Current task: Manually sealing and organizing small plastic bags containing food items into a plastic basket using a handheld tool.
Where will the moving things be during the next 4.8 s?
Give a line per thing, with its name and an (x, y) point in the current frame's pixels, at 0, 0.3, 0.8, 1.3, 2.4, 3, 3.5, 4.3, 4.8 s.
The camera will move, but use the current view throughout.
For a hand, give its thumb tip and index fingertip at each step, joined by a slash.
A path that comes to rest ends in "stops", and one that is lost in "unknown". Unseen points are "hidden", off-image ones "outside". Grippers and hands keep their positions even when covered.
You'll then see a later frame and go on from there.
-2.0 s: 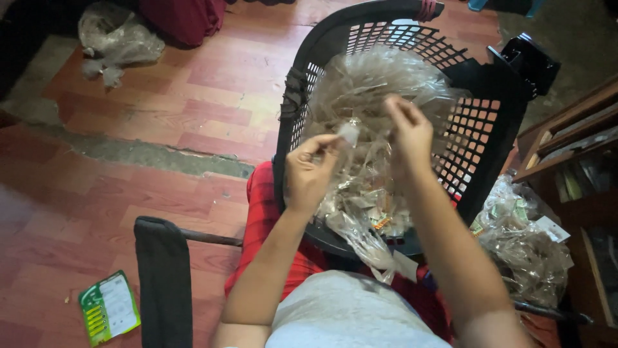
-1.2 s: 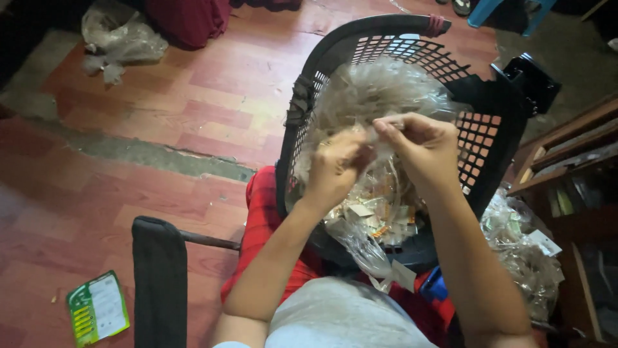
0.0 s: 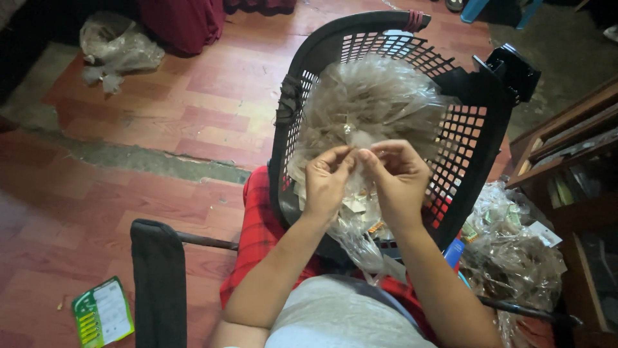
blue stapler: (453, 254) (453, 254) (453, 254) (453, 254) (453, 254) (453, 254) (454, 265) (454, 162) (439, 155)
bunch of clear plastic sachets: (357, 203) (360, 203) (364, 205) (459, 202) (369, 191) (384, 207) (384, 197) (390, 210) (394, 209)
small cardboard label: (394, 269) (394, 269) (394, 269) (396, 258) (376, 145) (403, 172) (402, 168) (397, 186) (403, 184)
left hand: (358, 151)/(360, 149) (365, 162)/(369, 154) (377, 161)/(374, 157) (387, 250)/(391, 247) (366, 160)/(366, 155) (388, 176)/(373, 186) (386, 178)/(374, 188) (392, 186)/(385, 193) (400, 193)/(391, 194)
right hand: (360, 153)/(371, 146) (368, 146)/(372, 137) (378, 148)/(378, 150) (563, 143)/(547, 141) (369, 154)/(406, 124) (433, 191)/(457, 169) (438, 261)/(453, 259) (434, 151)/(416, 151) (467, 137)/(414, 159)

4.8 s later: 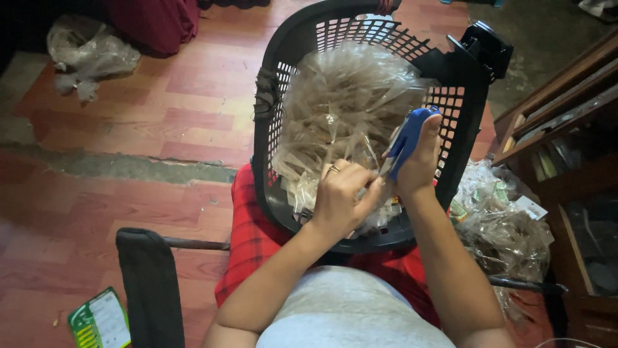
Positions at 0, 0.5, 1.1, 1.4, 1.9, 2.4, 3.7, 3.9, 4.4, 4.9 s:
blue stapler: (408, 141) (409, 151) (441, 255) (424, 263) stops
bunch of clear plastic sachets: (379, 198) (374, 202) (355, 187) (356, 190) (356, 191) (351, 188) (351, 189) (361, 188) (554, 124) hidden
small cardboard label: (384, 172) (376, 187) (365, 160) (368, 166) (368, 169) (359, 162) (361, 167) (372, 172) (532, 123) hidden
black phone: (488, 49) (488, 49) (488, 49) (488, 49) (488, 49) (471, 39) (491, 18) (489, 45) stops
left hand: (383, 182)/(375, 183) (385, 190)/(373, 184) (352, 159)/(350, 165) (355, 162)/(353, 167) (353, 165)/(352, 168) (344, 157)/(340, 166) (343, 159)/(343, 162) (355, 163)/(354, 162) (324, 130)/(330, 124) (332, 169)/(339, 156)
right hand: (444, 121)/(395, 147) (452, 127)/(400, 151) (469, 224)/(464, 223) (442, 231)/(440, 229) (487, 130)/(536, 96) (444, 61)/(451, 21) (462, 32)/(491, 4) (392, 119)/(419, 54) (522, 159)/(509, 137) unknown

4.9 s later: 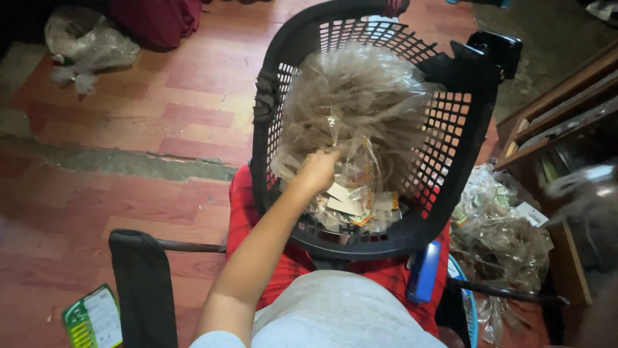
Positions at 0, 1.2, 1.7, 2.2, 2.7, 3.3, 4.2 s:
bunch of clear plastic sachets: hidden (363, 168) (340, 150) (345, 170) (343, 175) (362, 175) (354, 177)
left hand: (331, 171)/(338, 158) (366, 161)/(369, 167) (346, 146)/(350, 144) (339, 145)/(338, 121) (340, 142)/(334, 143) (360, 157)/(350, 125) (361, 161)/(355, 149)

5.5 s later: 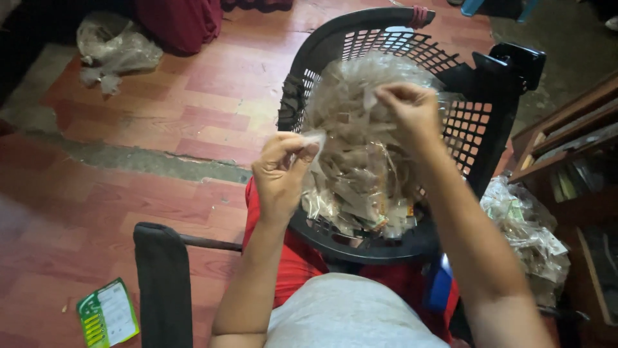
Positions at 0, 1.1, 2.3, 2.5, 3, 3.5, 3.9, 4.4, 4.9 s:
bunch of clear plastic sachets: (315, 169) (362, 173) (311, 167) (313, 171) (343, 167) (365, 190) (368, 179) (393, 168) (362, 182)
left hand: (320, 147)/(314, 146) (362, 152)/(365, 150) (312, 143)/(310, 142) (317, 144)/(314, 144) (342, 149)/(340, 150) (368, 173)/(366, 173) (366, 168)/(367, 168) (375, 184)/(373, 185) (360, 158)/(363, 156)
right hand: (371, 101)/(371, 95) (363, 150)/(375, 128) (356, 135)/(360, 124) (353, 136)/(357, 129) (383, 116)/(388, 110) (390, 131)/(396, 128) (382, 184)/(381, 190) (395, 133)/(397, 131) (359, 154)/(371, 131)

